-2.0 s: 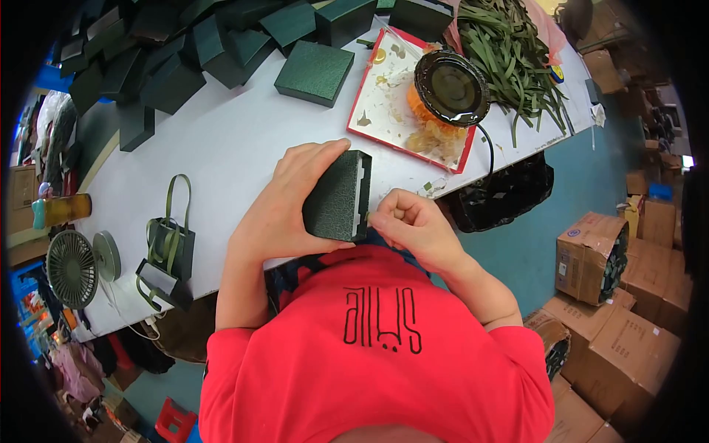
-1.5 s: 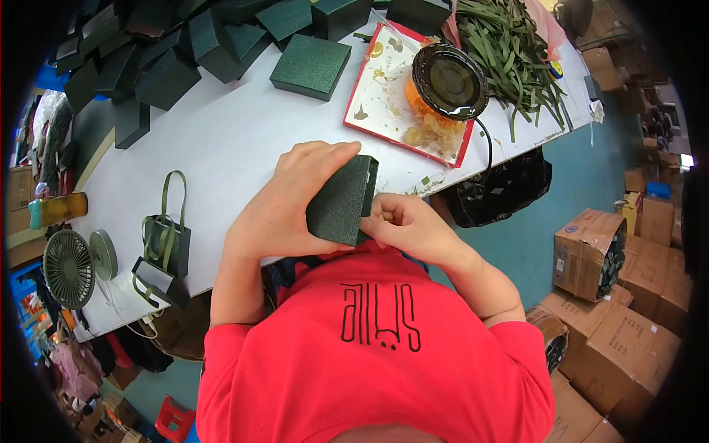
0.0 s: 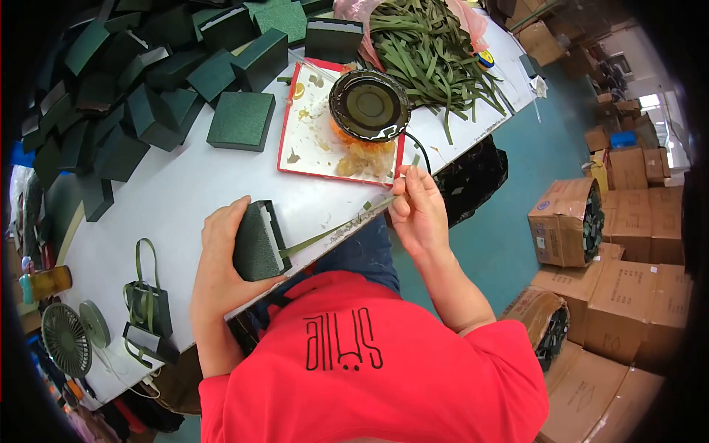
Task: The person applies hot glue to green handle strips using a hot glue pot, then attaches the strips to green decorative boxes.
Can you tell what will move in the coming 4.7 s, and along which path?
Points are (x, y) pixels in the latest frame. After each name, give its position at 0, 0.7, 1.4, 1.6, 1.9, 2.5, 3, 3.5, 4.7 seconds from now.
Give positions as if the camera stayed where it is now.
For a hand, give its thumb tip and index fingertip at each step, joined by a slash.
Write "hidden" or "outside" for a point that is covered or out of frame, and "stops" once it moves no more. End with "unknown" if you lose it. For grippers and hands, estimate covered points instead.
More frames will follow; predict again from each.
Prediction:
dark green gift box: (260, 240) (281, 239) (280, 243) (289, 255) (292, 258) (294, 258) (221, 225) (218, 210) (228, 223)
green handle strip: (341, 227) (349, 214) (352, 243) (345, 277) (346, 286) (363, 270) (268, 168) (163, 187) (229, 229)
green handle strip: hidden hidden hidden hidden hidden hidden (448, 120) (450, 119) (387, 172)
left hand: (277, 276)/(247, 201) (291, 274)/(274, 198) (294, 280)/(277, 201) (297, 290)/(290, 207) (298, 292)/(293, 209) (297, 288)/(296, 215) (238, 235)/(208, 192) (195, 226)/(183, 228) (248, 251)/(231, 205)
right hand: (415, 170)/(402, 167) (393, 142)/(388, 153) (376, 178)/(376, 186) (337, 223)/(339, 228) (319, 233)/(326, 240) (331, 224)/(325, 228) (452, 138)/(453, 137) (448, 138)/(456, 143) (394, 152)/(391, 156)

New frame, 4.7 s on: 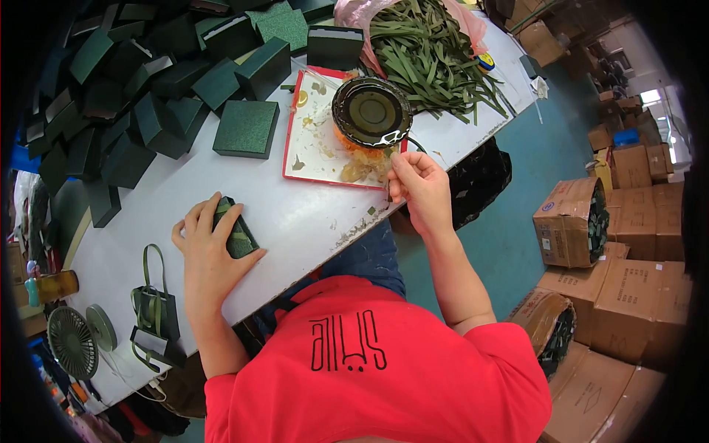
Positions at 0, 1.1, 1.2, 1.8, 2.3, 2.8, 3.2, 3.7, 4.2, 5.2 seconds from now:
dark green gift box: (235, 229) (249, 233) (262, 238) (281, 246) (289, 251) (285, 238) (271, 248) (268, 247) (298, 243) (298, 254)
green handle strip: (236, 235) (243, 245) (256, 251) (277, 257) (292, 262) (284, 255) (268, 265) (263, 262) (294, 258) (295, 271)
green handle strip: (390, 177) (377, 182) (348, 205) (344, 219) (349, 217) (347, 235) (339, 242) (353, 234) (369, 210) (348, 275)
left hand: (255, 257)/(238, 212) (271, 263)/(243, 196) (284, 272)/(255, 195) (299, 283)/(281, 198) (303, 278)/(297, 210) (309, 270)/(276, 189) (298, 282)/(263, 203) (292, 280)/(261, 206) (314, 279)/(297, 201) (317, 295)/(303, 207)
right hand: (396, 157)/(394, 161) (380, 178)/(382, 187) (352, 207)/(355, 214) (303, 262)/(316, 267) (308, 259)/(322, 268) (324, 256)/(306, 263) (389, 212)/(375, 204) (412, 173)/(400, 167) (399, 145)/(396, 156) (329, 228)/(335, 233)

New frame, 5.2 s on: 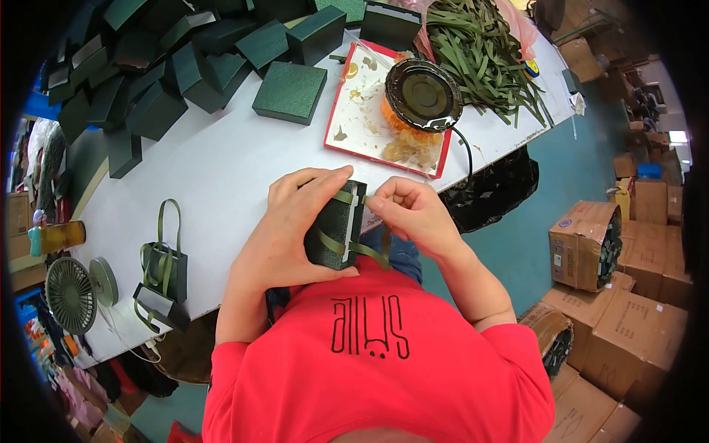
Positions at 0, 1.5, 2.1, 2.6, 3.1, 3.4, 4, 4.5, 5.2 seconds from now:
dark green gift box: (337, 225) (335, 225) (280, 200) (202, 212) (120, 281) (153, 253) hidden hidden hidden
green handle strip: (330, 243) (331, 242) (267, 207) (196, 224) hidden hidden hidden hidden hidden
green handle strip: (383, 255) (368, 205) (351, 193) (250, 186) (120, 254) (164, 221) hidden hidden hidden
dark green gift box with handles: (165, 270) (165, 270) (165, 270) (165, 270) (165, 270) (169, 255) hidden hidden hidden
dark green gift box: (198, 78) (198, 78) (198, 78) (198, 78) (198, 78) (198, 78) (198, 78) (184, 94) (192, 186)
green handle strip: hidden hidden hidden hidden (497, 72) (527, 112) (537, 133) (544, 153) hidden
left hand: (347, 272)/(351, 176) (340, 263)/(351, 181) (297, 232)/(277, 161) (224, 231)/(187, 181) (132, 268)/(91, 265) (181, 263)/(153, 242) unknown
right hand: (372, 203)/(376, 209) (350, 236)/(360, 248) (454, 152)/(451, 151) (477, 69)/(478, 76) (498, 75)/(496, 84) (552, 123)/(545, 129) unknown

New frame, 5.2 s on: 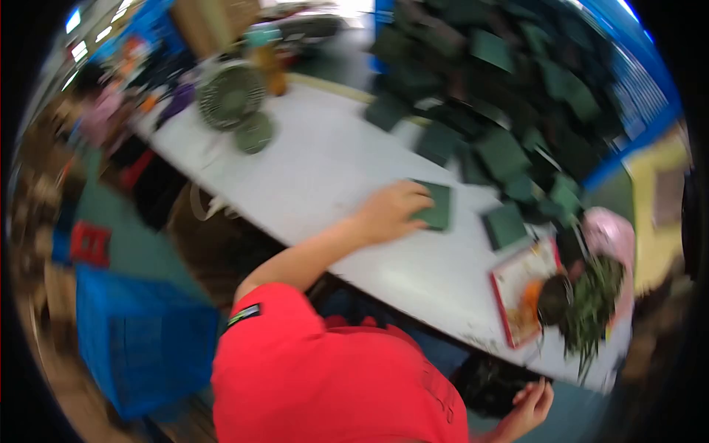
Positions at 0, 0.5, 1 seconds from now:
dark green gift box: (430, 205) (446, 251) (443, 253)
left hand: (421, 223)/(428, 201) (420, 270)/(453, 237) (442, 283)/(455, 250)
right hand: (542, 383)/(542, 379) (537, 367)/(531, 370) (529, 366)/(523, 371)

